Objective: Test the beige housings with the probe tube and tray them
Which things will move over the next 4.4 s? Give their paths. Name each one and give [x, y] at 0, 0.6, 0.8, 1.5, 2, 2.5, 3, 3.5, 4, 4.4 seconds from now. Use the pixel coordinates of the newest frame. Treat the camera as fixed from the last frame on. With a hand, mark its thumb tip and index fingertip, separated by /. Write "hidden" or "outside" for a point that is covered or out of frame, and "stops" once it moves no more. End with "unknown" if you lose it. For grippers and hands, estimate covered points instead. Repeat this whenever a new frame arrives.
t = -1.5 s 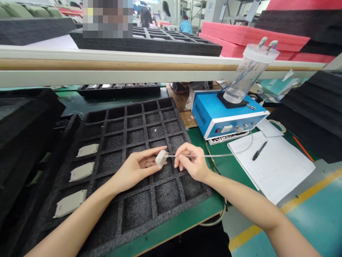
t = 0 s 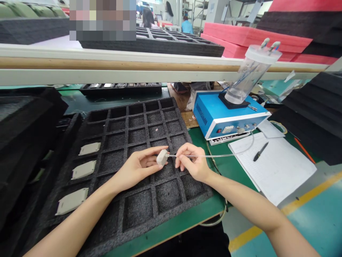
beige housing: [162, 158] [162, 158] [162, 158] [163, 158] [162, 158] [132, 137] [97, 126] [96, 130] stops
left hand: [165, 165]/[169, 148] [165, 166]/[168, 149] [165, 167]/[168, 149] [165, 167]/[168, 149] [165, 166]/[168, 149] [133, 137]/[134, 137] [97, 120]/[94, 122] [124, 153]/[126, 142] unknown

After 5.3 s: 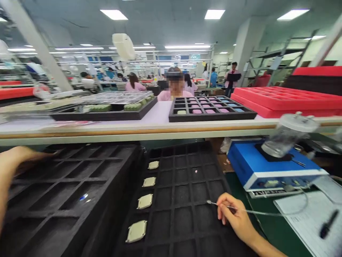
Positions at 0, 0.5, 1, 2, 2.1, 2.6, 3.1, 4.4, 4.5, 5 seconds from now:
clear probe tube: [247, 211] [246, 208] [245, 208] [258, 220] [258, 221] [255, 220] [255, 220] [257, 218] stops
right hand: [218, 203]/[218, 209] [220, 205]/[217, 205] [221, 208]/[218, 208] [228, 206]/[227, 209] [229, 206]/[227, 209] [228, 205]/[226, 208] stops

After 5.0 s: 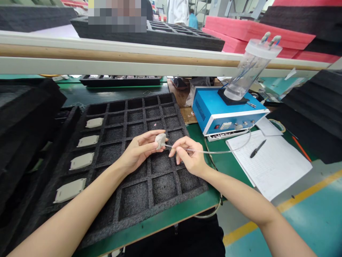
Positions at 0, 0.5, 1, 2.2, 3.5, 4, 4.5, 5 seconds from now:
clear probe tube: [204, 152] [204, 152] [204, 152] [204, 152] [204, 152] [204, 152] [210, 153] [206, 151]
beige housing: [160, 141] [160, 141] [160, 141] [161, 141] [161, 141] [161, 141] [157, 139] [138, 123]
left hand: [161, 143]/[165, 132] [161, 143]/[165, 132] [161, 144]/[165, 132] [161, 144]/[165, 133] [161, 144]/[166, 133] [161, 144]/[166, 132] [155, 137]/[164, 132] [142, 128]/[138, 123]
right hand: [176, 147]/[174, 149] [176, 147]/[174, 149] [176, 147]/[174, 149] [176, 147]/[174, 149] [176, 148]/[175, 150] [176, 149]/[175, 151] [184, 143]/[182, 146] [181, 143]/[180, 147]

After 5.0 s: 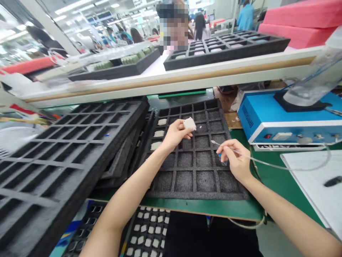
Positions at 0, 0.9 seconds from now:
left hand: [192, 128]/[189, 124] [171, 111]/[167, 107]

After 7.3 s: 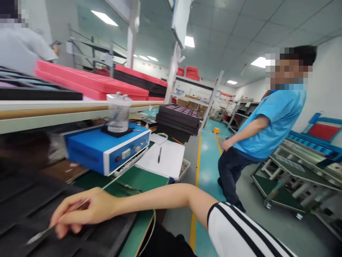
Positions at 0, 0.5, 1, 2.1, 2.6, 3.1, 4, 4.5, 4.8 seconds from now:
clear probe tube: hidden [94, 201] [100, 194] [101, 198] [100, 197] [103, 194] [111, 194] [107, 195] [107, 195]

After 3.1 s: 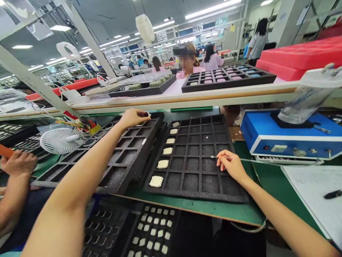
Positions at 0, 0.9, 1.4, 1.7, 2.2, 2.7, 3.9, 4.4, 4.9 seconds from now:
beige housing: [148, 115] [206, 151] [208, 153] stops
left hand: [151, 121]/[147, 121] [208, 155]/[209, 145] [210, 158]/[211, 147] [210, 159]/[211, 147] [211, 158]/[209, 148] [211, 160]/[210, 149] [210, 162]/[211, 149] stops

